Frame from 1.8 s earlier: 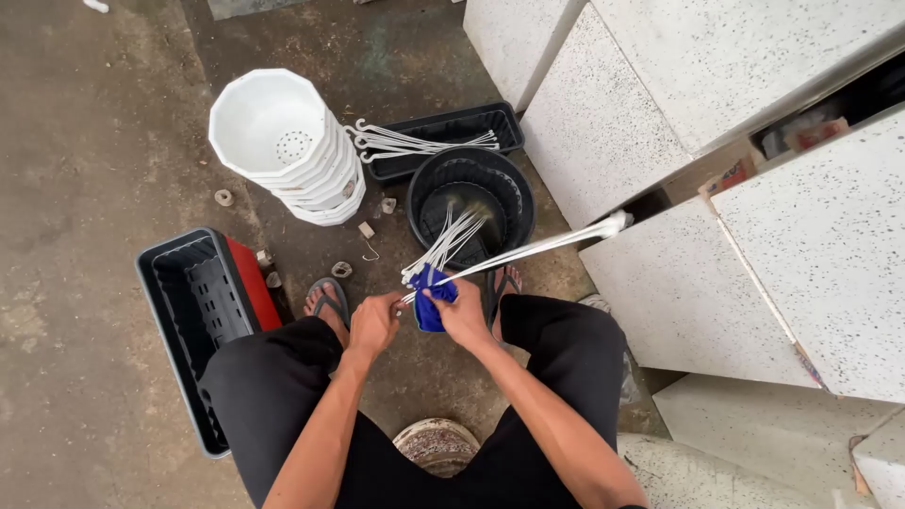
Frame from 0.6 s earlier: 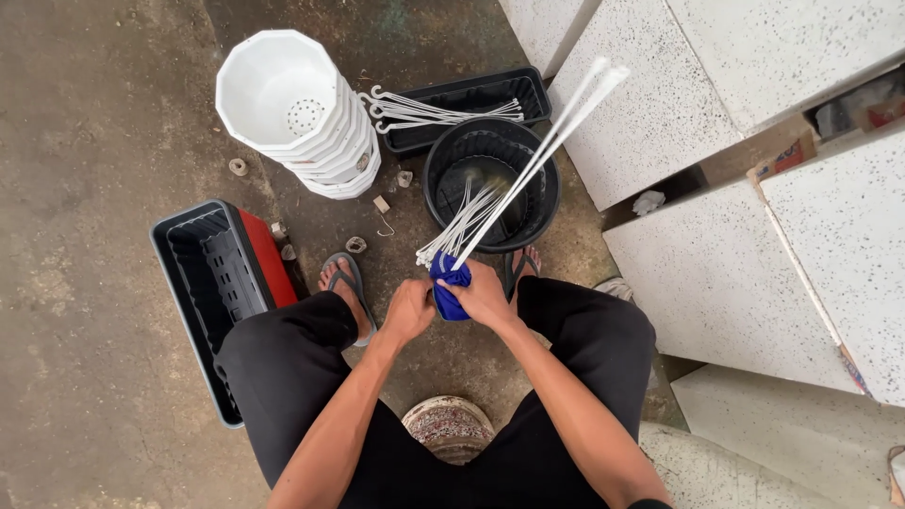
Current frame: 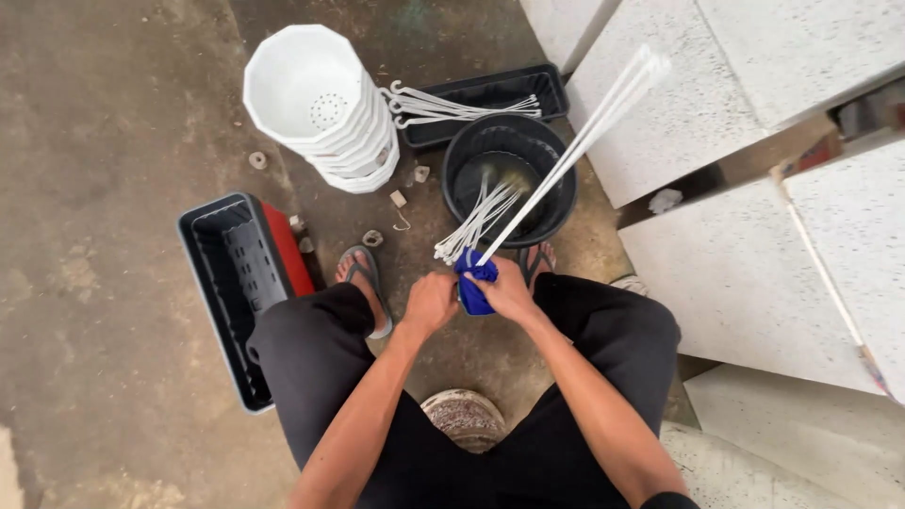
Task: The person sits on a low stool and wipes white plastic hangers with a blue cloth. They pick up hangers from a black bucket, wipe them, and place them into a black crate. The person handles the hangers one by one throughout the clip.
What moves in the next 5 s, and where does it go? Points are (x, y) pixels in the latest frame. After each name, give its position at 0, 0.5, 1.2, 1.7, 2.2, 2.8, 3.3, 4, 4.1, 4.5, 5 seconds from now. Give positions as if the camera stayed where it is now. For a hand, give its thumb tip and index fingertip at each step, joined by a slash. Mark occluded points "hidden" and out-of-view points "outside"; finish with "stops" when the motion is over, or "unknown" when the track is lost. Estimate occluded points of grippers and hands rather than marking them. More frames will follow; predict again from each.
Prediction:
white plastic three-strand pot hanger: (550, 180) (581, 195) (579, 210) (535, 182) (517, 176) (570, 215) (531, 208) (555, 207) (553, 200) (542, 193) (543, 170)
blue cloth: (477, 283) (528, 236) (572, 220) (479, 260) (477, 265) (523, 242) (481, 268) (491, 254) (488, 261) (463, 282) (471, 279)
left hand: (452, 296)/(451, 294) (460, 282)/(461, 292) (453, 288)/(452, 299) (455, 274)/(451, 287) (461, 283)/(465, 289) (462, 278)/(464, 284) (447, 291)/(450, 295) (446, 284)/(451, 288) (447, 286)/(451, 292) (440, 287)/(446, 290) (439, 276)/(449, 282)
right hand: (466, 273)/(474, 272) (539, 218)/(528, 228) (585, 202)/(579, 206) (468, 248)/(478, 249) (464, 259)/(472, 251) (529, 235)/(529, 250) (478, 253)/(477, 251) (493, 243)/(488, 247) (485, 246)/(485, 248) (455, 277)/(458, 265) (464, 264)/(461, 262)

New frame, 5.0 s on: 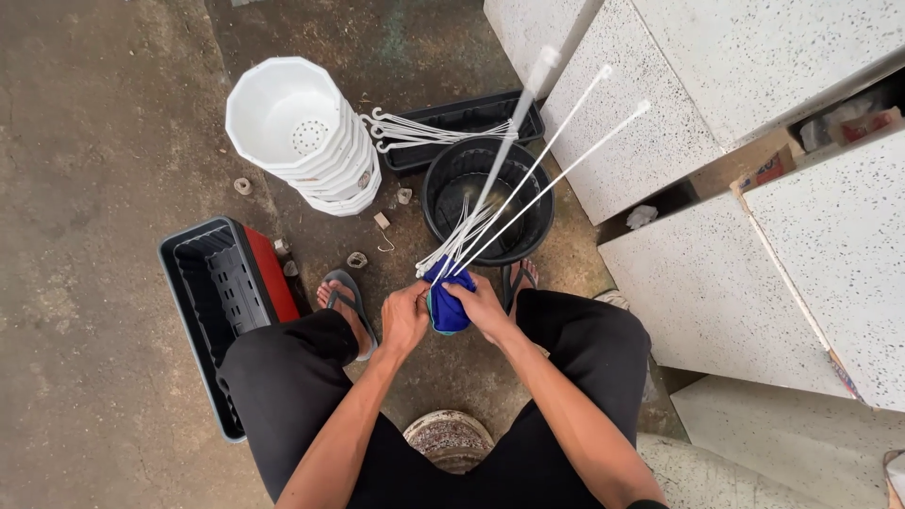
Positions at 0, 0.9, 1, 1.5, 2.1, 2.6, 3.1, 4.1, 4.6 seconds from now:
white plastic three-strand pot hanger: (516, 189) (519, 218) (522, 211) (507, 198) (484, 187) (484, 206) (531, 193) (528, 167) (552, 199)
blue cloth: (450, 297) (484, 256) (483, 252) (448, 282) (443, 289) (440, 290) (456, 281) (453, 276) (492, 257)
left hand: (419, 294)/(429, 300) (425, 300)/(424, 307) (426, 296)/(427, 305) (420, 290)/(425, 299) (417, 298)/(426, 302) (419, 299)/(423, 307) (434, 301)/(439, 302) (434, 293)/(437, 297) (455, 300)/(457, 304)
right hand: (442, 282)/(440, 280) (484, 240)/(483, 242) (485, 236)/(482, 237) (437, 271)/(443, 265) (429, 282)/(439, 268) (429, 284)/(435, 269) (446, 276)/(453, 261) (442, 269)/(444, 255) (481, 250)/(492, 240)

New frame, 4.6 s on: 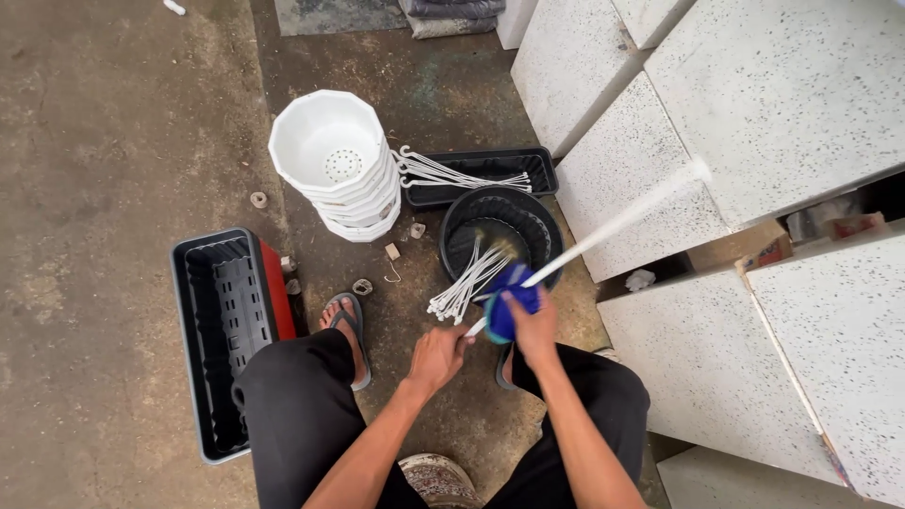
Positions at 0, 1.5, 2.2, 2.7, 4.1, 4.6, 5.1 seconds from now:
white plastic three-strand pot hanger: (573, 254) (499, 303) (491, 281) (549, 287) (534, 274) (547, 246) (548, 275)
blue cloth: (511, 303) (470, 325) (509, 280) (470, 328) (525, 281) (522, 281) (515, 304)
left hand: (467, 340)/(467, 344) (432, 324)/(433, 329) (432, 328)/(430, 339) (447, 335)/(445, 340) (437, 328)/(440, 334) (469, 343)/(466, 355) (450, 345)/(448, 354)
right hand: (501, 294)/(512, 286) (457, 312)/(467, 323) (498, 279)/(503, 265) (463, 317)/(465, 317) (518, 271)/(522, 282) (500, 279)/(511, 264) (503, 289)/(508, 289)

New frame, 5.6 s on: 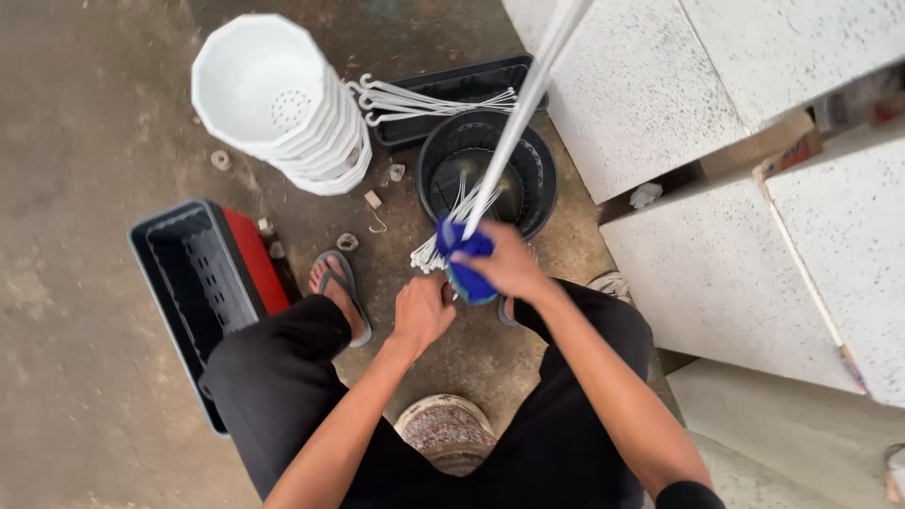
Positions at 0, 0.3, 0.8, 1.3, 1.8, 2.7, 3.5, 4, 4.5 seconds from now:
white plastic three-strand pot hanger: (506, 148) (520, 125) (483, 128) (504, 131) (492, 147) (471, 230) (495, 180) (549, 149) (536, 154)
blue cloth: (465, 260) (465, 217) (464, 193) (468, 216) (434, 307) (489, 201) (465, 275) (466, 281) (466, 287)
left hand: (445, 287)/(443, 302) (438, 242)/(436, 251) (445, 226)/(444, 234) (447, 277)/(439, 288) (421, 313)/(416, 326) (431, 309)/(427, 320) (446, 302)/(455, 307) (438, 290)/(446, 300) (440, 291)/(447, 300)
right hand: (447, 260)/(456, 239) (455, 202)/(457, 203) (450, 184)/(462, 181) (453, 203)/(458, 186) (418, 294)/(424, 285) (470, 183)/(474, 182) (470, 256)/(466, 262) (452, 290)/(468, 255) (454, 282)/(463, 254)

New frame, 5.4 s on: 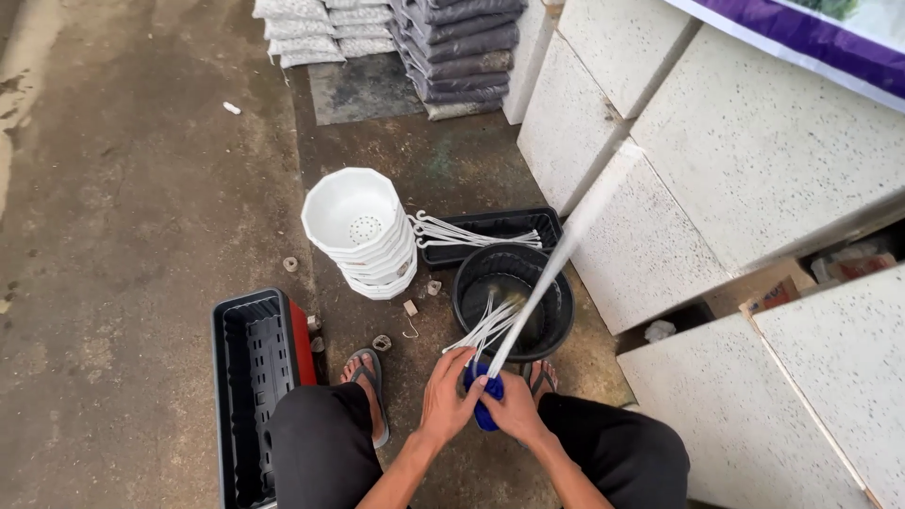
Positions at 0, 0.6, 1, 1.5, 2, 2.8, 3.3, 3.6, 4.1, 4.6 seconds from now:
white plastic three-strand pot hanger: (549, 276) (455, 254) (428, 257) (414, 251) (373, 282) (344, 296) (335, 303) (339, 313) (328, 328) (343, 307)
blue cloth: (485, 393) (482, 385) (472, 416) (477, 395) (492, 371) (486, 369) (490, 376) (497, 370) (484, 375) (478, 381)
left hand: (484, 376)/(476, 349) (460, 355)/(464, 361) (469, 352)/(475, 358) (474, 355)/(473, 344) (473, 347)/(467, 348) (469, 357)/(465, 358) (472, 361)/(471, 359) (475, 361)/(475, 359) (451, 349)/(448, 347) (450, 349)/(447, 346)
right hand: (474, 380)/(482, 392) (488, 359)/(482, 367) (470, 389)/(464, 395) (480, 382)/(477, 384) (488, 362)/(486, 362) (473, 371)/(479, 349) (476, 379)/(482, 367) (489, 365)/(502, 373) (475, 371)/(475, 362) (481, 381)/(477, 375)

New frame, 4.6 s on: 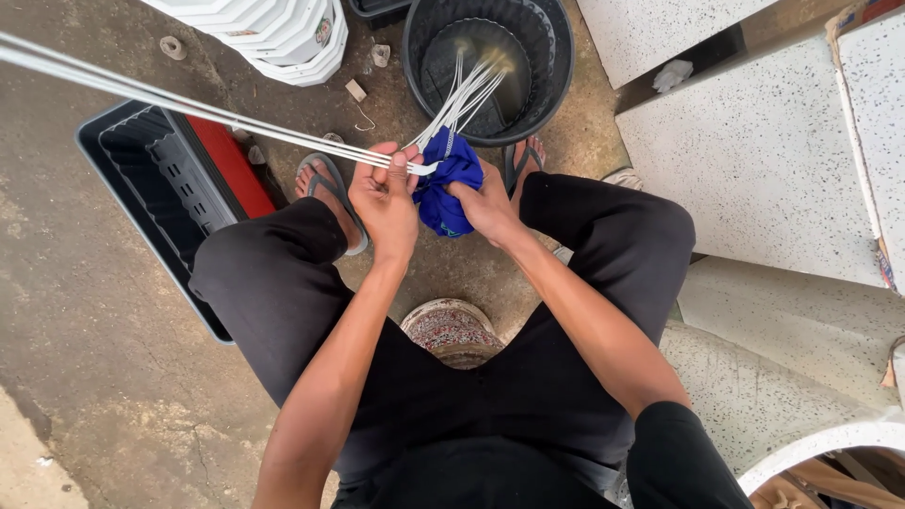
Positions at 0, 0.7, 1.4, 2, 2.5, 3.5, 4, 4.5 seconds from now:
white plastic three-strand pot hanger: (219, 116) (300, 82) (321, 82) (328, 75) (479, 90) (510, 46) (523, 59) (557, 31)
blue cloth: (448, 182) (458, 180) (455, 194) (457, 192) (463, 172) (460, 168) (532, 62) (571, 29)
left hand: (401, 153)/(396, 148) (434, 161)/(432, 153) (428, 166)/(425, 158) (427, 168)/(428, 156) (442, 187)/(439, 154) (439, 183)/(444, 194) (421, 195)/(426, 207) (446, 171)/(445, 144)
right hand: (452, 181)/(446, 175) (447, 185)/(452, 176) (443, 198)/(444, 193) (438, 203)/(444, 193) (452, 180)/(453, 164) (455, 163)/(463, 177) (539, 52)/(532, 79) (575, 17)/(568, 38)

